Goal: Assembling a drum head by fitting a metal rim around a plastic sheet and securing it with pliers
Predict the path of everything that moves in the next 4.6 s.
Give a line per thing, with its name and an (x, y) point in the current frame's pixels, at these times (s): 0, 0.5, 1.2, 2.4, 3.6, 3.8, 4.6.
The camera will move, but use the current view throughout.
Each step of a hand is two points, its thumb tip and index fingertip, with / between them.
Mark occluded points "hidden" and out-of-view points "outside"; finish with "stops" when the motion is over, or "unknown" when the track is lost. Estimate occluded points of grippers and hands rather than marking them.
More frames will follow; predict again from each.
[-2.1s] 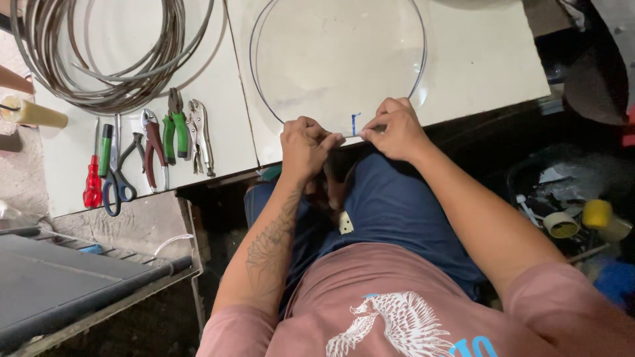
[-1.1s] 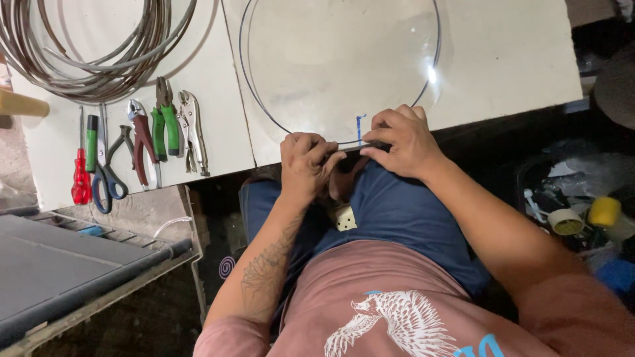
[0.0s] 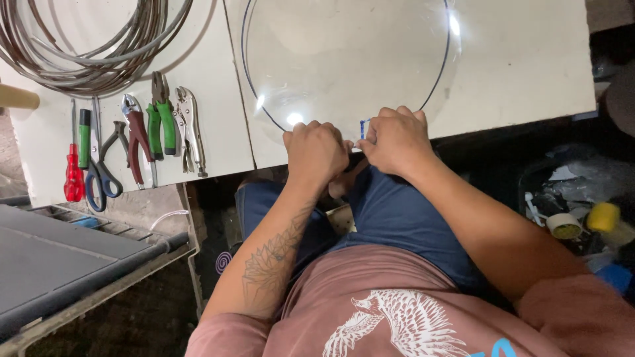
clear round plastic sheet with thin metal rim: (345, 48) (348, 52) (349, 60) (349, 53) (348, 47) (351, 45) (341, 60)
left hand: (348, 146)/(333, 147) (350, 151)/(320, 139) (338, 169)/(330, 163) (333, 150)/(319, 151) (328, 147)/(324, 149) (330, 154)/(325, 149) (346, 161)/(339, 157)
right hand: (362, 146)/(374, 145) (365, 144)/(375, 142) (358, 168)/(366, 151) (353, 153)/(360, 154) (348, 148)/(357, 150) (349, 152)/(355, 151) (361, 162)/(364, 157)

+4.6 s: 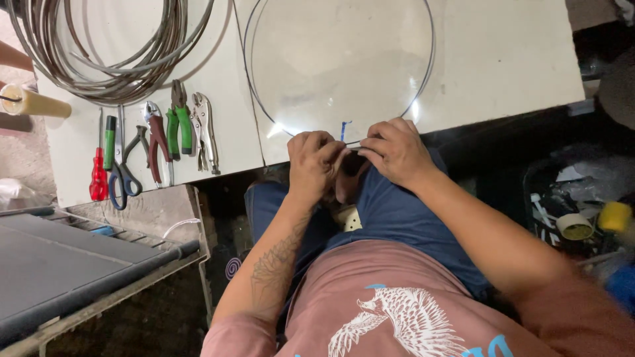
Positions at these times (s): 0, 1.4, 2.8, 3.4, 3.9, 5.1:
clear round plastic sheet with thin metal rim: (339, 56) (347, 44) (343, 48) (338, 44) (351, 41) (348, 38)
left hand: (347, 149)/(340, 146) (353, 148)/(349, 140) (348, 150)/(345, 141) (349, 138)/(339, 138) (339, 150)/(339, 137) (349, 130)/(337, 128)
right hand: (361, 150)/(364, 145) (368, 145)/(369, 138) (365, 145)/(366, 138) (362, 134)/(371, 133) (360, 149)/(358, 140) (361, 130)/(370, 129)

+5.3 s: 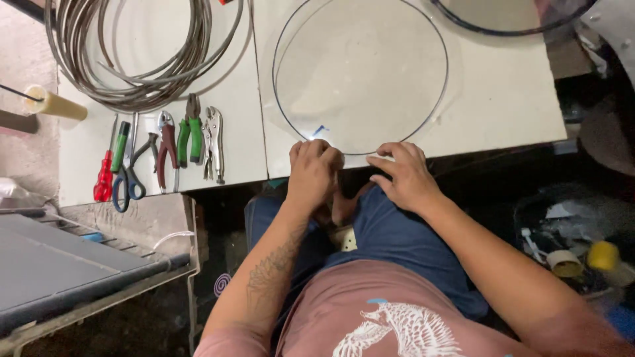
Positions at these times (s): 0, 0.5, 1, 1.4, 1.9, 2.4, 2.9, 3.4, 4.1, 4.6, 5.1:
clear round plastic sheet with thin metal rim: (360, 73) (353, 71) (347, 70) (352, 69) (353, 73) (350, 73) (358, 72) (354, 72) (354, 69) (360, 78) (357, 78)
left hand: (336, 164)/(334, 156) (354, 159)/(347, 159) (352, 153)/(340, 157) (349, 156)/(343, 153) (352, 159)/(342, 159) (350, 153)/(338, 153) (351, 164)/(351, 158) (351, 155)/(340, 158) (346, 157)/(344, 152) (351, 162)/(342, 162) (348, 158)/(342, 156)
right hand: (371, 172)/(370, 157) (367, 164)/(372, 157) (362, 154)/(372, 154) (363, 160)/(367, 155) (366, 161)/(371, 156) (362, 153)/(371, 152) (364, 167)/(363, 156) (366, 155)/(372, 154) (357, 162)/(364, 158) (364, 162)/(368, 159) (362, 157)/(369, 157)

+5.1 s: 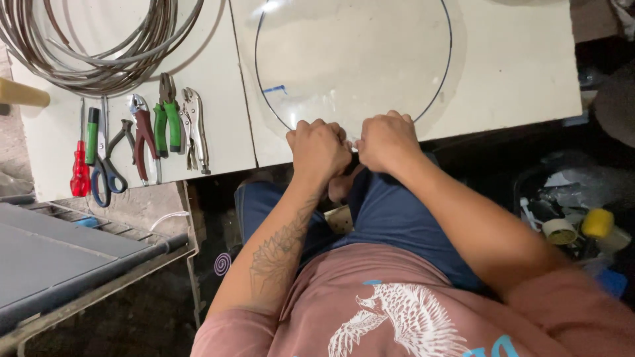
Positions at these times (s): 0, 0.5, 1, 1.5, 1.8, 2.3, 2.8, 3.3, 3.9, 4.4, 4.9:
clear round plastic sheet with thin metal rim: (353, 52) (358, 46) (357, 42) (356, 43) (362, 38) (358, 46) (358, 43) (356, 48) (353, 45) (363, 45) (364, 43)
left hand: (345, 144)/(338, 142) (351, 148)/(342, 142) (349, 139)/(336, 143) (348, 139)/(339, 137) (337, 156)/(337, 140) (352, 143)/(341, 145) (351, 140)/(344, 136) (360, 151)/(350, 150) (358, 137)/(341, 136) (359, 156)/(356, 144) (360, 141)/(348, 142)
right hand: (359, 141)/(368, 140) (365, 152)/(366, 140) (365, 142)/(372, 138) (359, 134)/(368, 133) (369, 156)/(367, 143) (368, 143)/(376, 141) (364, 133)/(372, 133) (370, 151)/(375, 145) (370, 136)/(379, 135) (372, 156)/(372, 144) (370, 142)/(383, 142)

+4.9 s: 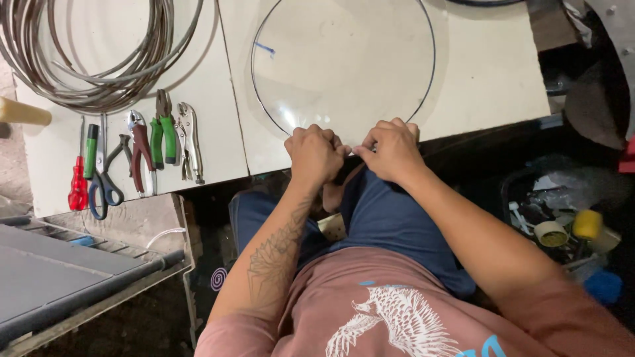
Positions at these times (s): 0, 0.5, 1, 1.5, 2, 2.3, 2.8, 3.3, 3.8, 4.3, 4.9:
clear round plastic sheet with thin metal rim: (343, 60) (342, 57) (339, 60) (335, 57) (352, 51) (359, 58) (358, 55) (354, 56) (353, 62) (350, 60) (346, 60)
left hand: (345, 149)/(333, 151) (338, 153)/(338, 148) (342, 152)/(329, 152) (341, 145)/(328, 148) (336, 148)/(332, 141) (337, 155)/(332, 149) (341, 146)/(328, 148) (331, 152)/(326, 149) (347, 153)/(337, 153) (345, 148)/(335, 149) (334, 160)/(329, 151)
right hand: (354, 150)/(367, 149) (348, 163)/(353, 152) (354, 152)/(361, 149) (352, 144)/(366, 142) (345, 153)/(353, 145) (349, 160)/(355, 149) (352, 148)/(362, 148) (357, 156)/(361, 148) (360, 155)/(364, 151) (355, 149)/(365, 149) (357, 159)/(360, 149)

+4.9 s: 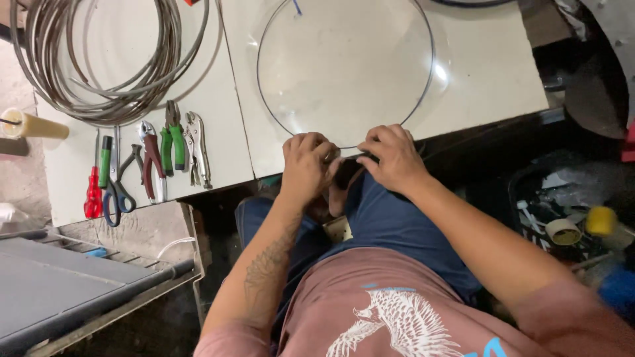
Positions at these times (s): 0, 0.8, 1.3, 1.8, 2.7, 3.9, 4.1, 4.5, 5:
clear round plastic sheet with thin metal rim: (345, 62) (343, 59) (345, 56) (342, 54) (338, 60) (334, 56) (337, 58) (334, 58) (331, 58)
left hand: (336, 159)/(332, 150) (339, 145)/(330, 143) (343, 154)/(337, 150) (344, 143)/(333, 146) (339, 153)/(334, 150) (331, 149)/(328, 148) (335, 156)/(334, 145) (333, 146)/(325, 147) (330, 144)/(321, 145)
right hand: (359, 157)/(362, 147) (351, 143)/(359, 142) (360, 155)/(361, 146) (355, 141)/(367, 141) (353, 154)/(356, 149) (344, 154)/(347, 147) (355, 157)/(357, 145) (346, 148)/(351, 144) (345, 141)/(355, 140)

